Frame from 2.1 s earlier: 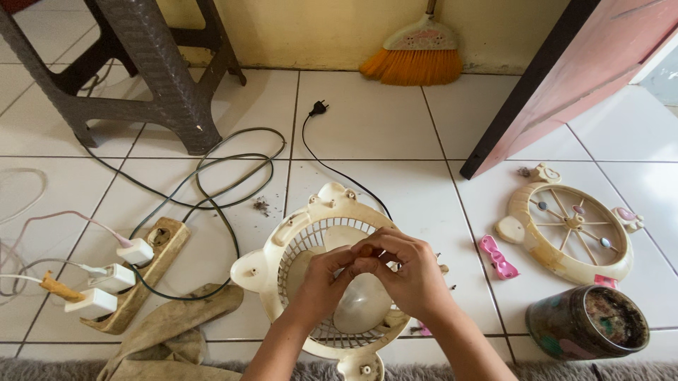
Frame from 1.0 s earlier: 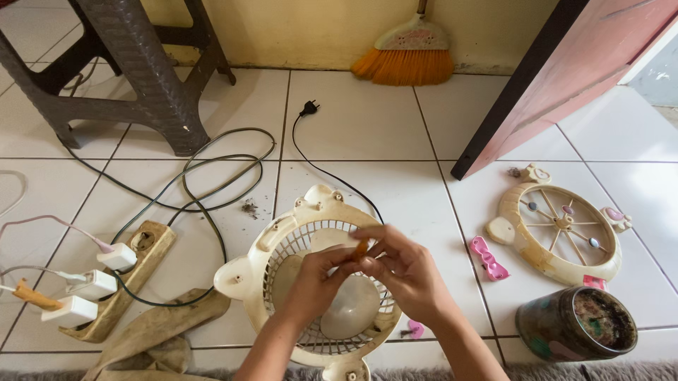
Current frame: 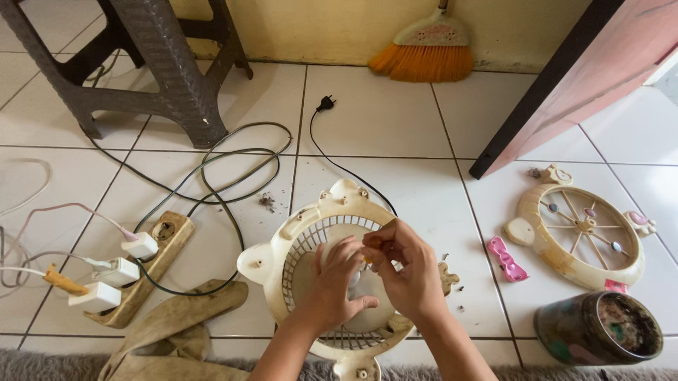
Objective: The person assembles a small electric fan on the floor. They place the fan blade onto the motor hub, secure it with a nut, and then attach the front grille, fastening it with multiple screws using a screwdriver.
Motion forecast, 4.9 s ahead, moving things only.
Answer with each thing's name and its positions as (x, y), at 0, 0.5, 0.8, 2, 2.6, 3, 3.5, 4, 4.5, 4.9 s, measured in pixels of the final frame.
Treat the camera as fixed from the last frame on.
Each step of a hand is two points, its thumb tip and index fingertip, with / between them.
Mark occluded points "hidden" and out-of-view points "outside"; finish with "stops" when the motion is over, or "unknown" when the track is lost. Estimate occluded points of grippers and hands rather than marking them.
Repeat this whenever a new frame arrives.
orange-handled screwdriver: (371, 246) (380, 245) (370, 245) (387, 248) (390, 249) (508, 248) (479, 295) stops
left hand: (377, 299)/(365, 246) (378, 304)/(372, 261) (378, 304)/(368, 262) (374, 309)/(374, 263) (376, 304)/(369, 253) (312, 261)/(290, 227) (266, 257)/(259, 265) (273, 304)/(269, 301) (291, 308)/(294, 290) (297, 275)/(308, 263)
right hand: (368, 250)/(372, 242) (373, 251)/(369, 236) (372, 251)/(366, 246) (384, 254)/(397, 253) (380, 256)/(379, 246) (531, 264)/(531, 260) (460, 308)/(461, 300) (438, 311)/(437, 305) (437, 310)/(438, 294) (390, 318)/(393, 280)

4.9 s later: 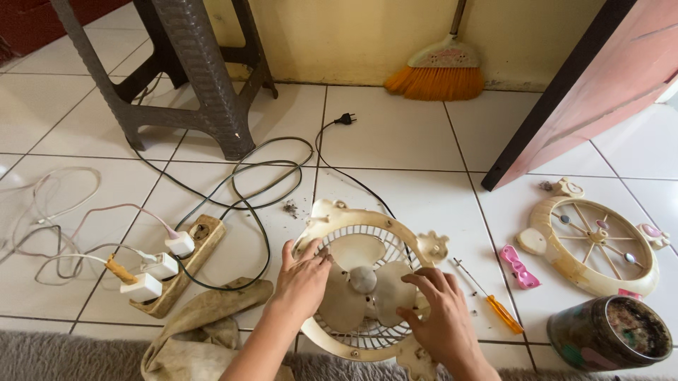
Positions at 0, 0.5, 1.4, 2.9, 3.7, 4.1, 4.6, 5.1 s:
cream plastic fan body with blades: (364, 285) (364, 282) (359, 281) (364, 277) (373, 274) stops
left hand: (316, 270)/(326, 260) (305, 284)/(322, 272) (309, 293)/(318, 285) (318, 318)/(320, 285) (306, 288)/(312, 224) (342, 295)/(286, 239) (346, 306)/(285, 239) (345, 299)/(288, 236)
right hand: (402, 309)/(405, 274) (415, 291)/(407, 261) (463, 306)/(456, 298) (345, 297)/(340, 283) (342, 256)/(341, 247) (333, 270)/(324, 270) (324, 276)/(324, 277) (338, 270)/(330, 274)

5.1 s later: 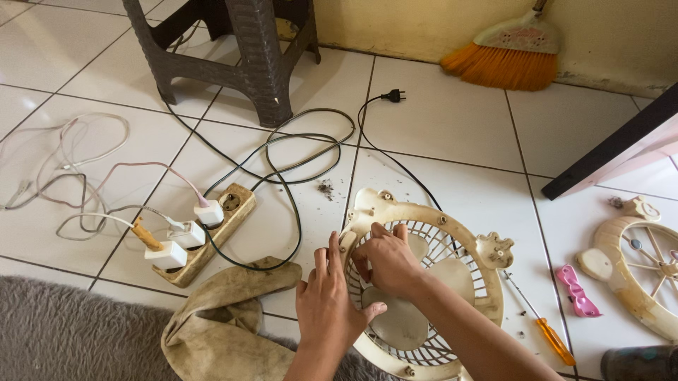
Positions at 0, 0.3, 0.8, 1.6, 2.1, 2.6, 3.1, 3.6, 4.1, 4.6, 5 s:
cream plastic fan body with blades: (420, 288) (421, 288) (422, 288) (421, 289) (420, 289) (420, 290) (407, 296) (404, 292) (403, 290) (405, 292) (409, 294)
small dark screw: hidden hidden hidden hidden hidden hidden hidden hidden hidden (485, 307) (503, 304)
left hand: (385, 312)/(328, 231) (387, 311)/(330, 230) (388, 314)/(329, 231) (385, 313)/(329, 229) (386, 311)/(329, 230) (384, 314)/(328, 232) (373, 311)/(322, 235) (372, 307)/(324, 233) (373, 306)/(327, 231) (374, 307)/(327, 229) (380, 312)/(330, 229)
right hand: (376, 274)/(367, 278) (378, 275)/(371, 280) (378, 281)/(374, 285) (374, 277)/(368, 277) (374, 276)/(369, 276) (372, 283)/(365, 276) (520, 259)/(513, 254) (494, 324)/(489, 316) (487, 315)/(480, 304) (479, 312)/(477, 305) (510, 309)/(506, 300)

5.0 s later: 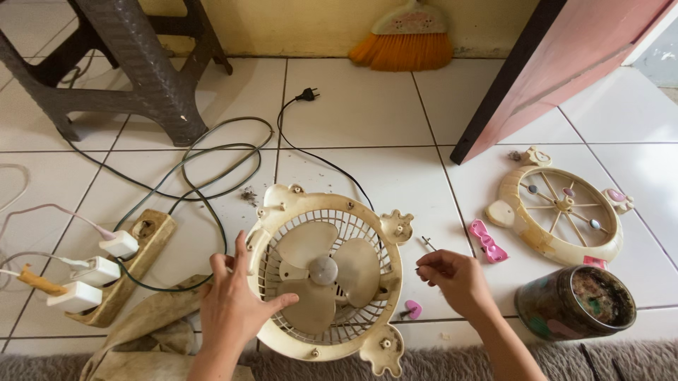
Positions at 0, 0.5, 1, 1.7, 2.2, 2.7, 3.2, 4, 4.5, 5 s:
small dark screw: (417, 268) (316, 236) (301, 224) (280, 236) hidden hidden hidden hidden hidden hidden
left hand: (297, 300)/(238, 231) (308, 326)/(266, 234) (309, 301)/(265, 269) (305, 308)/(271, 244) (295, 297)/(273, 232) (294, 293)/(265, 239) (296, 295)/(258, 234) (300, 297)/(262, 234) (303, 302)/(261, 235) (304, 302)/(262, 234)
right hand: (423, 270)/(420, 264) (322, 238)/(320, 232) (305, 220)/(305, 215) (286, 240)/(286, 235) (309, 263)/(300, 262) (302, 260)/(299, 256) (311, 251)/(309, 251) (307, 259)/(303, 248) (305, 254)/(302, 250) (302, 252)/(302, 246)

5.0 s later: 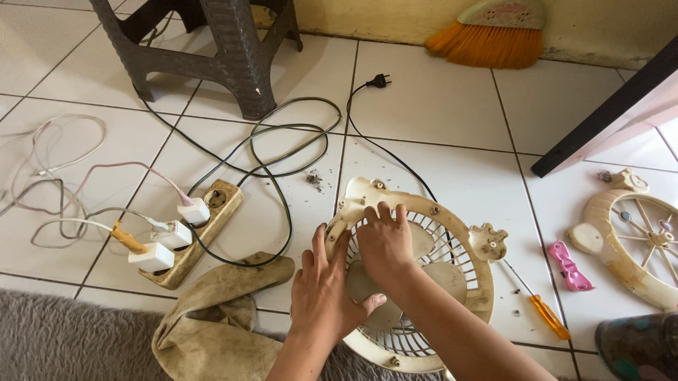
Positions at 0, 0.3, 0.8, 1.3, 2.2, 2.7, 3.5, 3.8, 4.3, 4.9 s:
cream plastic fan body with blades: (410, 280) (409, 280) (409, 279) (411, 280) (399, 281) (392, 284) (422, 285) (416, 287) stops
orange-handled screwdriver: (534, 296) (534, 296) (534, 296) (534, 296) (521, 297) (540, 291) (465, 245) (433, 264) hidden hidden
left hand: (380, 304)/(340, 226) (379, 304)/(340, 226) (381, 302)/(341, 224) (383, 303)/(341, 225) (371, 308)/(356, 222) (360, 305)/(351, 225) (374, 307)/(377, 247) (373, 300)/(373, 241) (376, 298)/(369, 259) (376, 297)/(366, 264)
right hand: (371, 248)/(370, 241) (373, 249)/(370, 243) (373, 247)/(371, 241) (373, 251)/(369, 241) (517, 309)/(527, 296) (536, 294)/(537, 283) (466, 255)/(458, 245) (437, 280)/(428, 261) (406, 268)/(401, 260) (399, 268)/(399, 264)

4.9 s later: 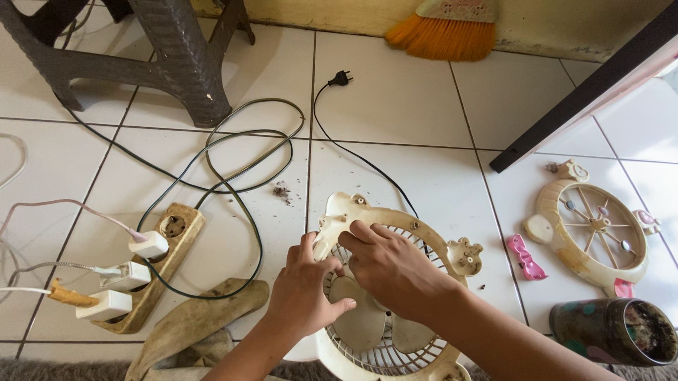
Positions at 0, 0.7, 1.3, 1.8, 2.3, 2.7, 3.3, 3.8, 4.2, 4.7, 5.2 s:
left hand: (352, 308)/(339, 274) (349, 308)/(338, 270) (351, 305)/(339, 269) (349, 303)/(337, 258) (352, 309)/(332, 246) (351, 304)/(337, 241) (352, 312)/(335, 280) stops
right hand: (374, 280)/(375, 275) (373, 277)/(372, 273) (365, 274)/(366, 269) (351, 275)/(349, 267) (367, 272)/(357, 257) (381, 284)/(376, 259) (377, 292)/(371, 263) (371, 278)/(366, 257) (387, 288)/(389, 284) (370, 278)/(365, 265) (378, 281)/(367, 260)

